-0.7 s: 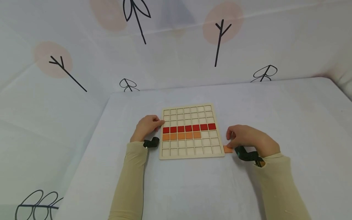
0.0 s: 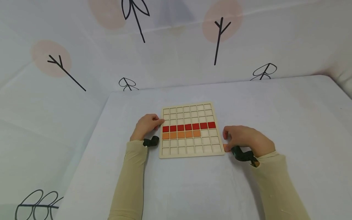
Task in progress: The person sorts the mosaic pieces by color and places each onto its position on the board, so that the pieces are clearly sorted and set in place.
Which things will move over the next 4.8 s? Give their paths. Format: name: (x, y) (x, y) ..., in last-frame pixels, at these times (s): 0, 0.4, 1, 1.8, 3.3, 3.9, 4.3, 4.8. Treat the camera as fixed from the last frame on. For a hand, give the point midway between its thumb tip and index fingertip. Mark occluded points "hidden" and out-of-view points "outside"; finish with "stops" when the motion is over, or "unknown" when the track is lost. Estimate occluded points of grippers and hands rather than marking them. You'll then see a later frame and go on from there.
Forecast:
orange square mosaic tile: (227, 148) (227, 147) (226, 136) (226, 136) (215, 127) (208, 130) (207, 131) (206, 132)
right hand: (232, 145) (232, 144) (232, 138) (230, 136) (220, 128) (214, 131) (213, 131) (212, 133)

